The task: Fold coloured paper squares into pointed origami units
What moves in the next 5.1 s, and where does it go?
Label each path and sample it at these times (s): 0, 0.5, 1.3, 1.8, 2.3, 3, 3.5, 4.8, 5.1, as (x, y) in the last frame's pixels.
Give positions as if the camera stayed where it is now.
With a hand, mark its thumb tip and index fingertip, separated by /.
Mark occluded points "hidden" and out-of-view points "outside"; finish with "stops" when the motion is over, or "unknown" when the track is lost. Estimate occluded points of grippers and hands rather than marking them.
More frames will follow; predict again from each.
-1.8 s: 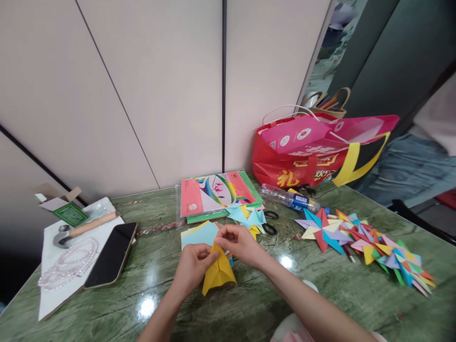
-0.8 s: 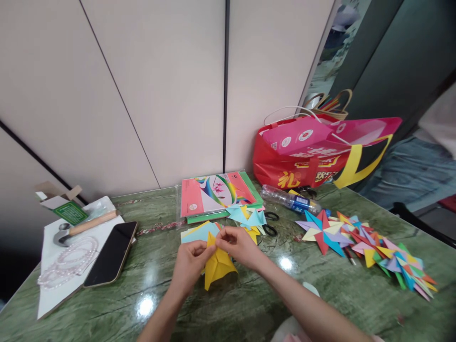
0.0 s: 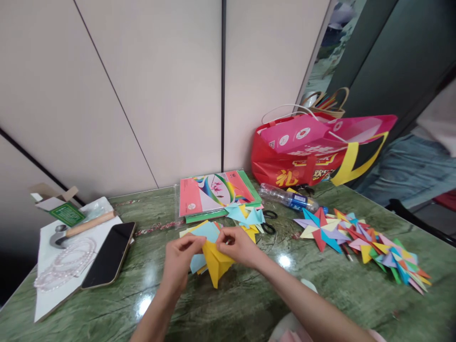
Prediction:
yellow origami unit: (216, 261) (191, 243) (214, 251) (215, 247) (216, 250) (215, 261) (214, 251) (215, 258) (211, 263)
left hand: (206, 240)/(208, 242) (178, 227)/(178, 227) (208, 241)/(206, 235) (208, 240)/(204, 232) (208, 239)/(208, 236) (213, 244)/(211, 235) (208, 240)/(200, 237) (211, 242)/(209, 238) (211, 241)/(211, 241)
right hand: (220, 247)/(218, 251) (223, 242)/(221, 244) (213, 249)/(215, 235) (214, 243)/(211, 239) (214, 239)/(214, 242) (214, 246)/(212, 246) (217, 243)/(212, 243) (212, 244)/(211, 241) (211, 245)/(213, 241)

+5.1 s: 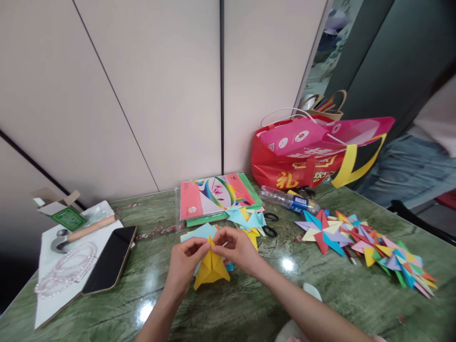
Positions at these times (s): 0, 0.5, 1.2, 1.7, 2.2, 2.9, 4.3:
yellow origami unit: (212, 267) (214, 264) (211, 266) (206, 260) (207, 258) (208, 256) (215, 242)
left hand: (212, 245)/(212, 245) (217, 251)/(218, 256) (213, 248)/(210, 256) (208, 243)/(208, 244) (213, 251)/(210, 243) (218, 254)/(214, 247) (223, 255)/(222, 251)
right hand: (212, 249)/(214, 244) (212, 247)/(214, 246) (214, 247)/(215, 241) (217, 248)/(209, 252) (218, 252)/(211, 249) (216, 257)/(219, 243) (216, 242)/(218, 243)

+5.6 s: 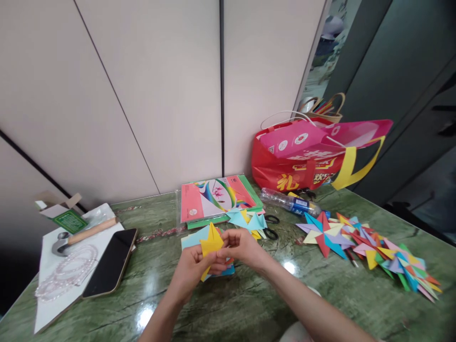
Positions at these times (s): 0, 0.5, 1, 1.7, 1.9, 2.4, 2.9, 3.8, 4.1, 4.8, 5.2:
yellow origami unit: (212, 246) (213, 243) (221, 258) (213, 256) (214, 257) (210, 260) (207, 260) (205, 250) (206, 251) (215, 257) (218, 261)
left hand: (222, 252)/(225, 254) (219, 251)/(219, 254) (228, 261)/(226, 243) (215, 247)/(213, 236) (216, 249)/(212, 239) (213, 246)/(209, 238) (212, 244)/(210, 239) (213, 245)/(214, 243) (212, 249)/(208, 265) (209, 248)/(204, 232) (210, 249)/(207, 239)
right hand: (217, 255)/(220, 247) (219, 234)/(217, 245) (220, 248)/(219, 240) (218, 257)/(214, 245) (216, 250)/(213, 245) (218, 235)/(221, 245) (217, 253)/(212, 238) (217, 247)/(210, 234) (218, 248)/(212, 232) (220, 248)/(213, 234) (220, 248)/(214, 241)

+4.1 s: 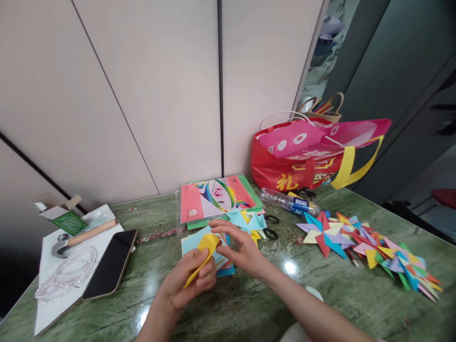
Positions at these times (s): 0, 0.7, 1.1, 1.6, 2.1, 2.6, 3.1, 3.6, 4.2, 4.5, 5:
yellow origami unit: (206, 252) (215, 258) (218, 262) (217, 264) (212, 265) (216, 243) (214, 240) (211, 239) (217, 246) (216, 250) (214, 257)
left hand: (211, 250)/(208, 266) (208, 249)/(203, 233) (209, 250)/(206, 240) (211, 251)/(211, 248) (212, 251)/(214, 254) (213, 250)/(215, 249) (212, 250)/(207, 231) (211, 245)/(208, 244) (219, 255)/(215, 253) (219, 256)/(214, 253) (218, 253)/(214, 259)
right hand: (218, 249)/(212, 233) (219, 249)/(213, 235) (220, 249)/(213, 242) (217, 251)/(213, 246) (215, 254)/(213, 247) (217, 246)/(218, 236) (219, 244)/(220, 232) (218, 247)/(222, 225) (216, 257)/(220, 254) stops

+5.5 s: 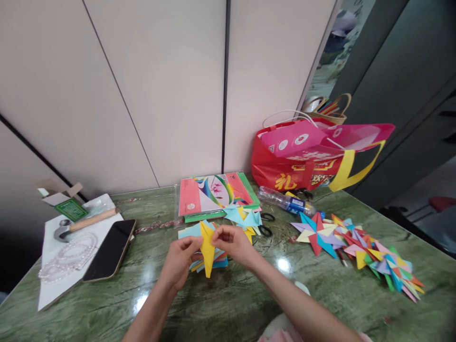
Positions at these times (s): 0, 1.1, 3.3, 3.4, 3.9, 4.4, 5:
yellow origami unit: (207, 248) (237, 209) hidden (240, 234) stops
left hand: (206, 239)/(208, 244) (197, 234)/(196, 240) (202, 256)/(207, 247) (202, 255)/(207, 246) (204, 253)/(207, 248) (197, 249)/(207, 236) (209, 256)/(213, 238)
right hand: (210, 243)/(214, 240) (241, 210)/(240, 207) (222, 238)/(214, 238) (225, 238)/(216, 237) (228, 257)/(219, 247) (231, 249)/(221, 238) (229, 243)/(219, 236)

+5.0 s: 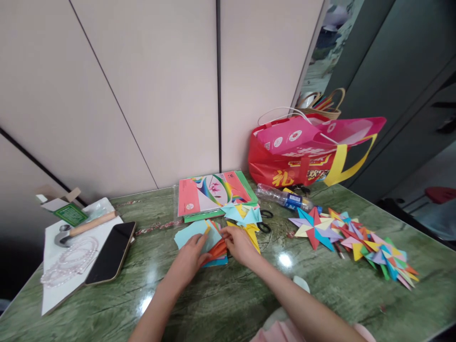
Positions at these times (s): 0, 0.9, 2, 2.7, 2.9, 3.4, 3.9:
orange paper square: (218, 249) (216, 243) (189, 227) (202, 230) (202, 232) (201, 240) (204, 241)
left hand: (209, 254)/(213, 236) (201, 255)/(211, 229) (199, 244)/(195, 219) (206, 235)/(204, 225) (202, 234)/(200, 224) (199, 235)/(195, 225) (200, 235)/(194, 231)
right hand: (229, 240)/(218, 234) (233, 219)/(228, 218) (210, 241)/(212, 245) (216, 234)/(217, 238) (214, 235)/(216, 236) (215, 236)/(209, 235) (217, 234)/(209, 234)

